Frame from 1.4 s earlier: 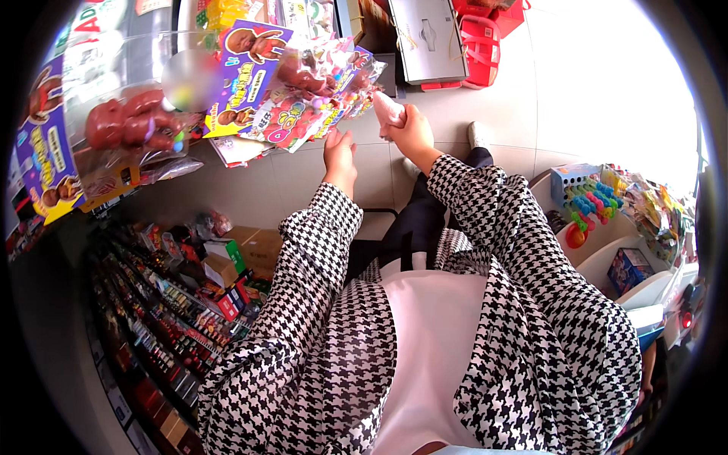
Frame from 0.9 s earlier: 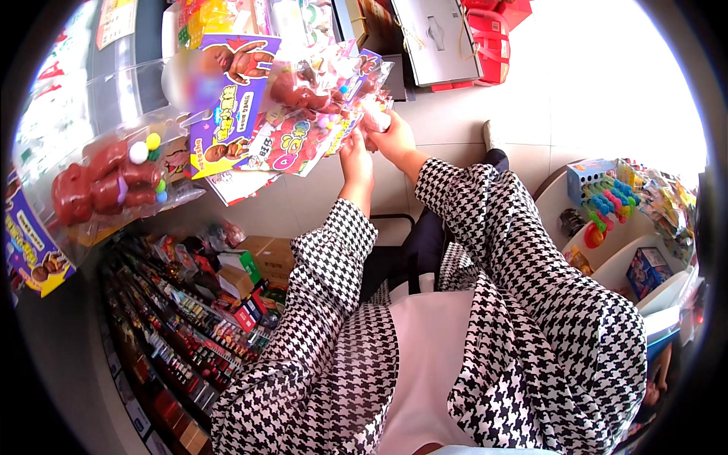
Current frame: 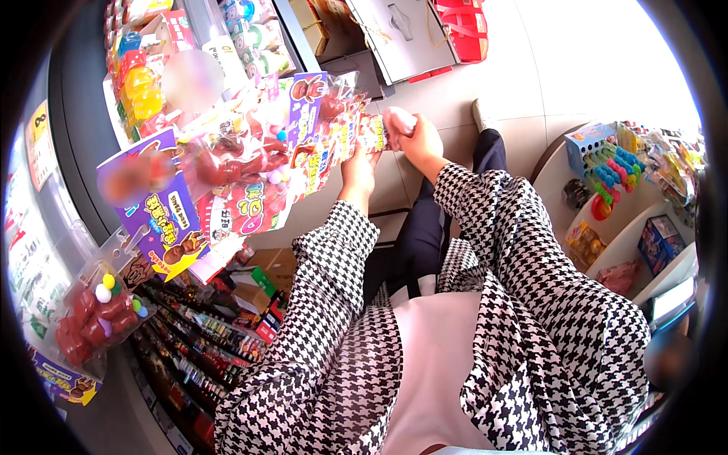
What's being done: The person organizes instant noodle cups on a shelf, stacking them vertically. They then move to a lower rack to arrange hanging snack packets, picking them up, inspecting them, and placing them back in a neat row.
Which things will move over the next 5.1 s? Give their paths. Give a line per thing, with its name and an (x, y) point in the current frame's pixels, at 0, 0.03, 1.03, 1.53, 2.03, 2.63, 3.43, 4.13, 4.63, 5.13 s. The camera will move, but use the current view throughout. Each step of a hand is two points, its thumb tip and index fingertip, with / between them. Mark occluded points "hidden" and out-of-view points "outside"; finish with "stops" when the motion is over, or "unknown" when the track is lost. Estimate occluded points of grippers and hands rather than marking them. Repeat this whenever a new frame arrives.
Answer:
pink cleaning cloth: (398, 123) (404, 123) (424, 136) (370, 103) (305, 81) (151, 166) (128, 229) (135, 171) (173, 180) (207, 191)
left hand: (358, 138)/(358, 134) (358, 138)/(358, 134) (347, 150)/(348, 152) (351, 140)/(358, 135) (273, 163)/(274, 143) (226, 343)/(202, 361) (174, 311)/(163, 292) (176, 331)/(165, 304) (192, 331)/(179, 332) (270, 227)/(236, 237)
right hand: (400, 135)/(410, 121) (403, 135)/(413, 123) (430, 148)/(438, 133) (381, 112)/(389, 97) (323, 90)/(322, 74) (183, 160)/(148, 147) (145, 203)/(121, 230) (161, 153)/(124, 179) (194, 156)/(170, 187) (223, 167)/(195, 194)

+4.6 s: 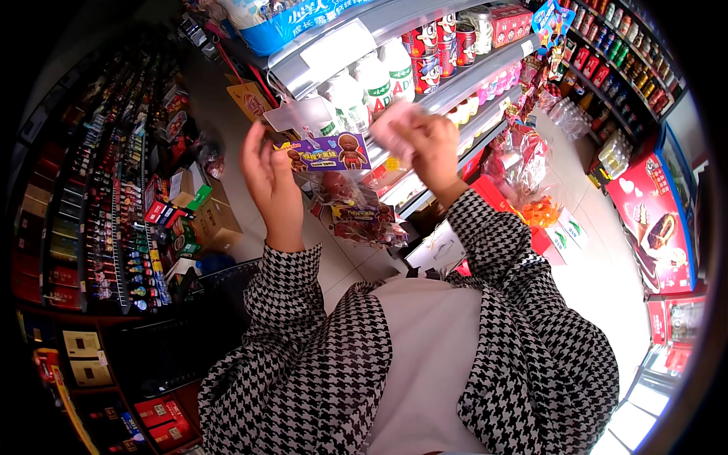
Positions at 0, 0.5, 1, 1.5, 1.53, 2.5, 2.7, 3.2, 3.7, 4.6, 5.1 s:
pink cleaning cloth: (395, 126) (384, 155) (406, 122) (434, 164) (435, 167) (474, 237) (459, 250) (437, 295) (440, 234) (397, 284) (453, 244)
left hand: (275, 149)/(255, 128) (420, 227)/(426, 209) (438, 188)/(423, 141) (408, 161)/(374, 122) (409, 161)/(375, 122) (468, 267)/(469, 226) (456, 271)/(453, 240) (413, 279)/(418, 284) (393, 305)/(374, 304) (406, 322)/(392, 318) (411, 319)/(401, 312)
right hand: (412, 143)/(395, 126) (402, 166)/(386, 147) (418, 139)/(409, 114) (488, 109)/(491, 84) (494, 116)/(498, 91) (485, 235)/(474, 229) (467, 249)/(458, 245) (442, 297)/(438, 285) (450, 252)/(447, 233) (407, 302)/(397, 286) (468, 274)/(461, 256)

